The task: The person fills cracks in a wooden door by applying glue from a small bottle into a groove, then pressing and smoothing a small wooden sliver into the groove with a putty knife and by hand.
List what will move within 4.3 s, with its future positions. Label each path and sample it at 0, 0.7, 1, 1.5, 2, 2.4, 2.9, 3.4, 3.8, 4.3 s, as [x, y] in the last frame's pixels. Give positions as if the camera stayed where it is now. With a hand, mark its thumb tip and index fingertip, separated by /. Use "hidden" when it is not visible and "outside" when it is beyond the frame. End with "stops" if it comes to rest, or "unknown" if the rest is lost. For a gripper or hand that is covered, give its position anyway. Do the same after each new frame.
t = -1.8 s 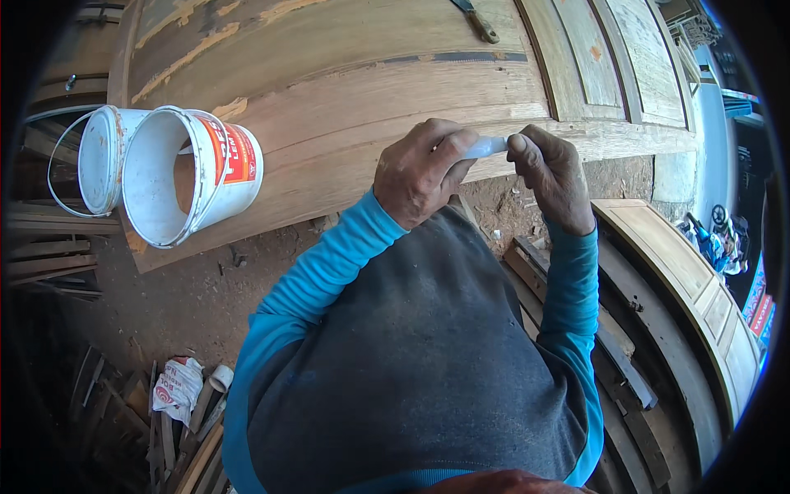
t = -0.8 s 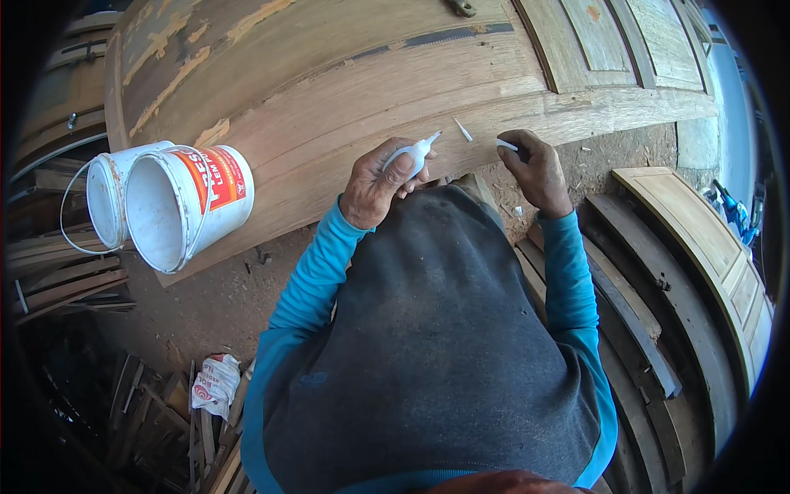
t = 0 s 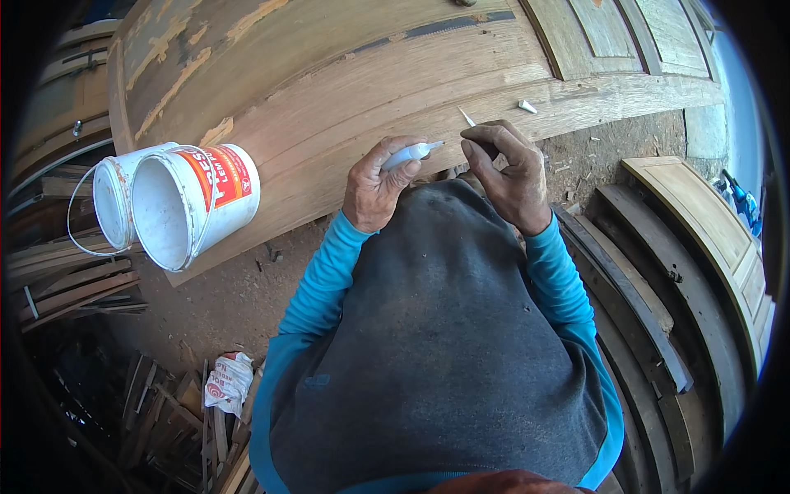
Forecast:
small white glue bottle: [406, 156] [405, 168] [393, 168] [380, 172] [342, 176] [399, 151] [529, 180] [528, 203] [521, 196] [513, 185]
putty knife with wooden handle: [464, 1] [464, 1] [464, 1] [464, 1] outside [506, 52] [632, 240] [605, 224] [601, 249] [577, 250]
left hand: [419, 164]/[420, 140] [412, 176]/[419, 152] [389, 173]/[412, 155] [369, 172]/[397, 159] [317, 167]/[361, 161] [385, 141]/[412, 133] [529, 170]/[540, 172] [527, 176]/[541, 201] [515, 167]/[534, 194] [526, 185]/[538, 180]
right hand: [467, 147]/[468, 137] [456, 133]/[455, 130] [494, 131]/[494, 124] [419, 147]/[423, 136] outside [521, 72]/[515, 70] [608, 247]/[604, 242] [582, 236]/[589, 232] [571, 257]/[585, 240] [545, 251]/[571, 235]

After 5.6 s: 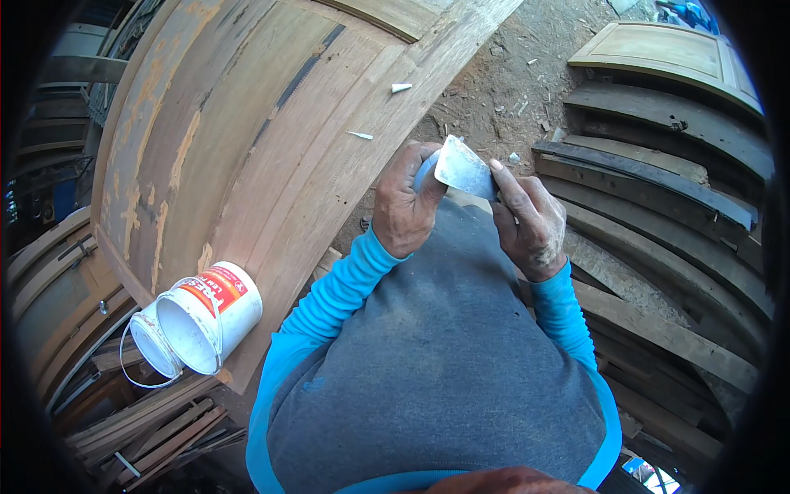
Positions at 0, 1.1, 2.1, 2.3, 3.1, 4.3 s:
small white glue bottle: [426, 170] [430, 183] [413, 180] [407, 181] [399, 182] [395, 196]
putty knife with wooden handle: [481, 182] [541, 137] [477, 192] [467, 192] [452, 204] [486, 163]
left hand: [449, 170]/[445, 158] [461, 188]/[440, 161] [442, 180]/[428, 152] [430, 179]/[420, 155] [423, 180]/[407, 159] [418, 197]/[400, 182]
right hand: [499, 196]/[501, 156] [543, 165]/[548, 138] [493, 213]/[490, 175] [487, 216]/[482, 179] [473, 220]/[470, 182] [495, 186]/[482, 170]

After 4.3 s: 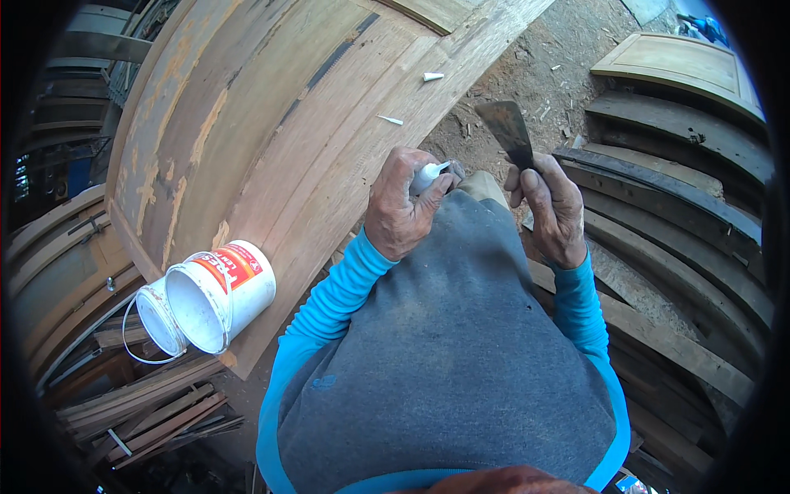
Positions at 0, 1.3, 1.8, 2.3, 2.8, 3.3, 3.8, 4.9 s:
small white glue bottle: [426, 178] [419, 175] [409, 165] [407, 165] [408, 171] [407, 168] [409, 168] [352, 202]
putty knife with wooden handle: [517, 151] [485, 186] [480, 171] [470, 170] [483, 157] [463, 165] [465, 157] [442, 46]
left hand: [449, 180]/[433, 164] [442, 179]/[428, 161] [435, 167]/[417, 152] [433, 166]/[415, 151] [428, 172]/[419, 155] [422, 169]/[417, 149] [424, 171]/[423, 144] [360, 199]/[352, 183]
right hand: [525, 174]/[512, 158] [511, 208]/[500, 181] [506, 198]/[496, 173] [495, 195]/[484, 170] [497, 179]/[494, 159] [478, 184]/[474, 165] [485, 184]/[485, 171] [402, 124]/[407, 116]

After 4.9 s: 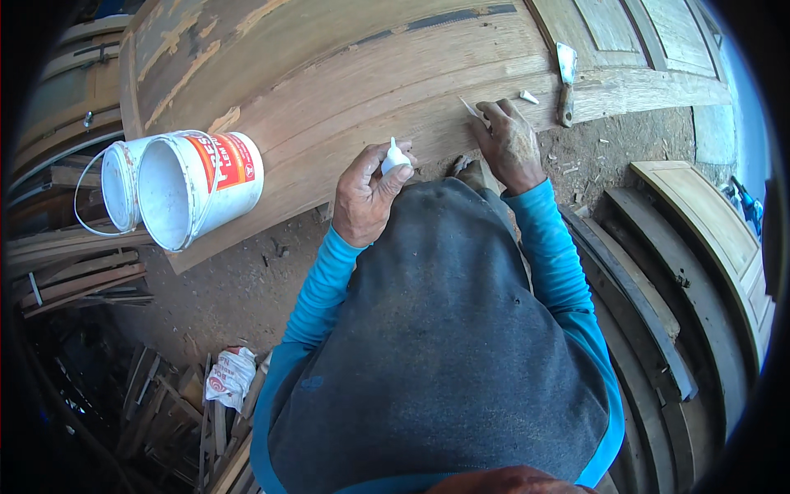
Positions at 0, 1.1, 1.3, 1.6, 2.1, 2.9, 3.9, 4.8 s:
small white glue bottle: [395, 164] [425, 152] [426, 155] [420, 159] [418, 163] [395, 129] [545, 28] [540, 22]
thin white nozzle tip: [474, 112] [440, 115] [432, 122] [421, 131] [430, 139] [368, 88] [509, 12] [505, 11]
left hand: [408, 168]/[405, 145] [437, 165]/[438, 144] [438, 170]/[436, 147] [433, 174]/[432, 149] [431, 173]/[428, 154] [378, 120]/[408, 108] [288, 118]/[281, 113] [284, 120]/[279, 116]
right hand: [477, 117]/[484, 114] [454, 118]/[452, 109] [449, 126]/[449, 115] [438, 134]/[438, 122] [442, 137]/[444, 131] [394, 143]/[398, 132] [544, 22]/[539, 28] [538, 18]/[536, 24]

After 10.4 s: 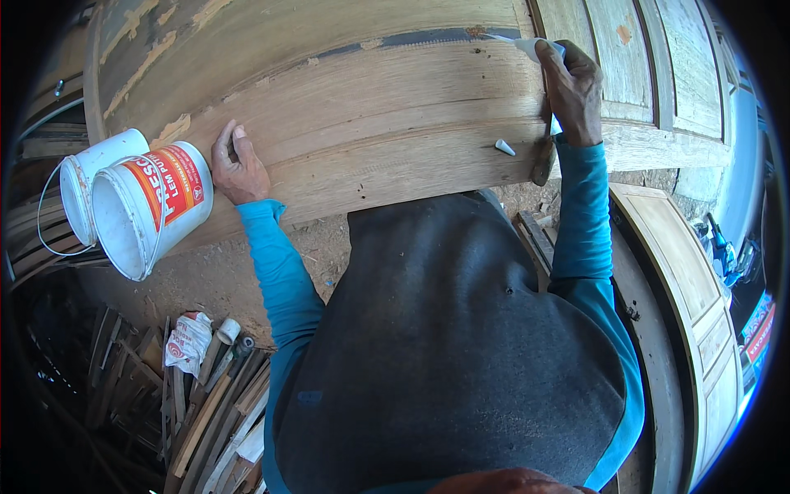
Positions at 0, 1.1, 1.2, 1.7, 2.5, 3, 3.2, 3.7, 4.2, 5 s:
small white glue bottle: [538, 51] [423, 38] [423, 38] [421, 38] [430, 37] [434, 36] [438, 35] [426, 38] [438, 33] [427, 36]
thin white nozzle tip: [500, 38] [384, 42] [384, 42] [382, 42] [390, 41] [394, 40] [397, 39] [387, 43] [397, 37] [387, 41]
right hand: [541, 43]/[538, 52] [419, 32]/[438, 46] [418, 33]/[438, 46] [417, 32]/[436, 45] [422, 33]/[440, 42] [426, 34]/[447, 44] [433, 36]/[448, 44] [423, 36]/[440, 46] [433, 27]/[450, 42] [416, 35]/[433, 37]

